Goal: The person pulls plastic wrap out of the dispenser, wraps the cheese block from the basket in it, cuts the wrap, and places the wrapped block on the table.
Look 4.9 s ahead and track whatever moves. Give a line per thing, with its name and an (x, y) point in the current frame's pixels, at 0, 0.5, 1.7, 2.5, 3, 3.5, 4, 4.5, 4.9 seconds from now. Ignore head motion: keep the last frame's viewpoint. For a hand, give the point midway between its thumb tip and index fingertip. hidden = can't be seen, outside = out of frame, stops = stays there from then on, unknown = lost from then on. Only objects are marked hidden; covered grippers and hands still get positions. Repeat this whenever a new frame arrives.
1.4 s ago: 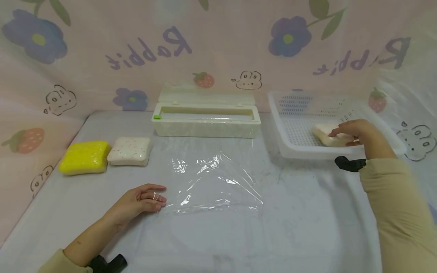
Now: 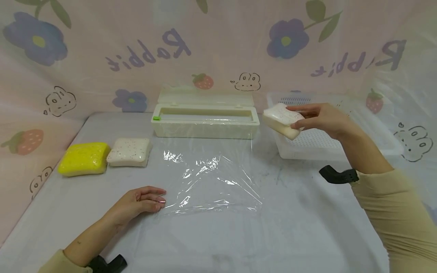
white speckled cheese block with a browned side: (283, 121) (260, 128) (214, 165) (209, 177) stops
left hand: (164, 200) (164, 200) (165, 200) (165, 200) (163, 198) (159, 200) (167, 213) (166, 217) (161, 218)
right hand: (293, 116) (269, 127) (220, 164) (213, 175) (215, 178) (232, 180) (247, 193) (258, 211) (260, 214)

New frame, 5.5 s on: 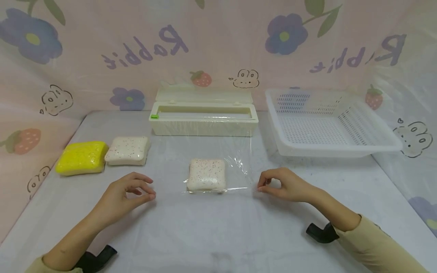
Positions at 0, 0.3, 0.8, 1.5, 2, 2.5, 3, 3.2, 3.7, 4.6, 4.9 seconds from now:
left hand: (155, 199) (157, 190) (160, 183) (159, 179) (161, 186) (162, 188) (155, 182) (154, 179) (187, 192) (192, 190) (193, 184)
right hand: (262, 193) (259, 186) (258, 182) (256, 180) (252, 182) (254, 183) (253, 179) (259, 168) (230, 184) (221, 187) (222, 181)

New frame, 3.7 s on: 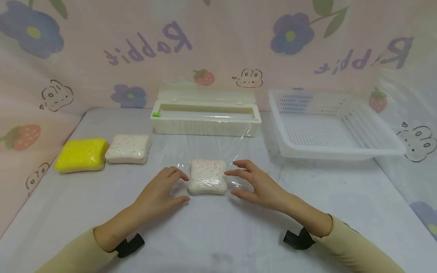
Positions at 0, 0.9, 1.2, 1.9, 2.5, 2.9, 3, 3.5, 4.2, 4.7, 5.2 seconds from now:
white speckled cheese block with a browned side: (208, 177) (208, 176) (209, 173) (209, 163) (210, 153) (209, 148) (209, 146) (209, 141) (205, 136) stops
clear plastic wrap sheet: (207, 168) (207, 167) (208, 165) (208, 158) (208, 151) (209, 147) (209, 146) (208, 142) (208, 140) stops
left hand: (188, 192) (193, 190) (194, 184) (195, 168) (196, 153) (195, 142) (195, 139) (195, 131) (186, 140) (167, 136) (158, 128)
right hand: (231, 185) (222, 187) (223, 182) (225, 164) (227, 154) (227, 143) (226, 141) (225, 131) (233, 137) (246, 133) (250, 128)

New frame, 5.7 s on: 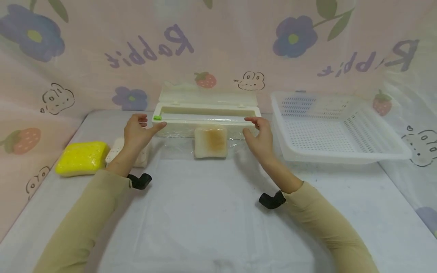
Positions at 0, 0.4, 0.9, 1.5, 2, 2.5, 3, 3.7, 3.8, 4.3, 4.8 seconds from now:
green slide cutter: (158, 118) (158, 118) (158, 118) (158, 118) (157, 118) (160, 117) (162, 117) (176, 118) (177, 118) (183, 118) (204, 119)
right hand: (248, 124) (215, 118) (182, 111) (159, 112) (159, 116) (163, 117) (167, 118) (179, 119) (181, 119) (187, 119) (208, 120)

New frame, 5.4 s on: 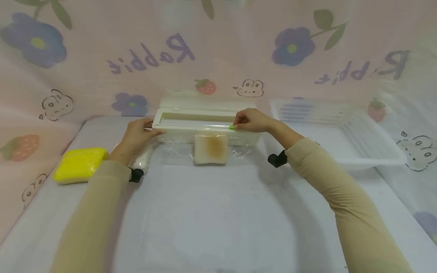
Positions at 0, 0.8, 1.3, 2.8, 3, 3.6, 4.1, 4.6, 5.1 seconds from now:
white speckled cheese block with a browned side: (211, 149) (211, 149) (211, 149) (211, 149) (211, 149) (214, 150) (214, 149) (215, 153) (215, 162)
clear plastic wrap sheet: (208, 149) (208, 149) (208, 149) (208, 149) (208, 149) (208, 147) (208, 147) (210, 151) (213, 163)
green slide cutter: (232, 127) (247, 129) (252, 128) (258, 128) stops
left hand: (163, 126) (162, 126) (162, 126) (156, 122) (148, 123) (187, 160) (201, 165) (199, 161) (196, 156)
right hand: (236, 128) (251, 128) (258, 128) (245, 130) (229, 134) (219, 139) (217, 142) (222, 147) (225, 162)

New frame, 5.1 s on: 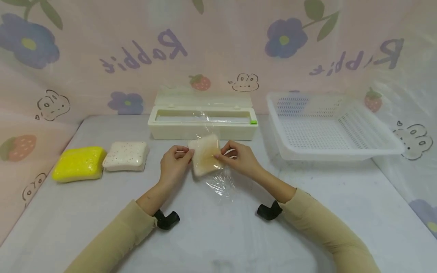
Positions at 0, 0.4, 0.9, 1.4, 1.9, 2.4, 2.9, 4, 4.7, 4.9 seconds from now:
white speckled cheese block with a browned side: (207, 155) (209, 161) (211, 174) stops
clear plastic wrap sheet: (210, 158) (211, 164) (212, 177) (211, 178) (211, 178) (211, 178) (211, 180) (212, 184) stops
left hand: (192, 151) (196, 155) (199, 166) (197, 165) (202, 160) (206, 154) (207, 156) (203, 161) (204, 175) (205, 173)
right hand: (221, 156) (224, 164) (225, 178) (226, 169) (221, 160) (216, 157) (217, 154) (223, 158) (223, 173) (223, 173)

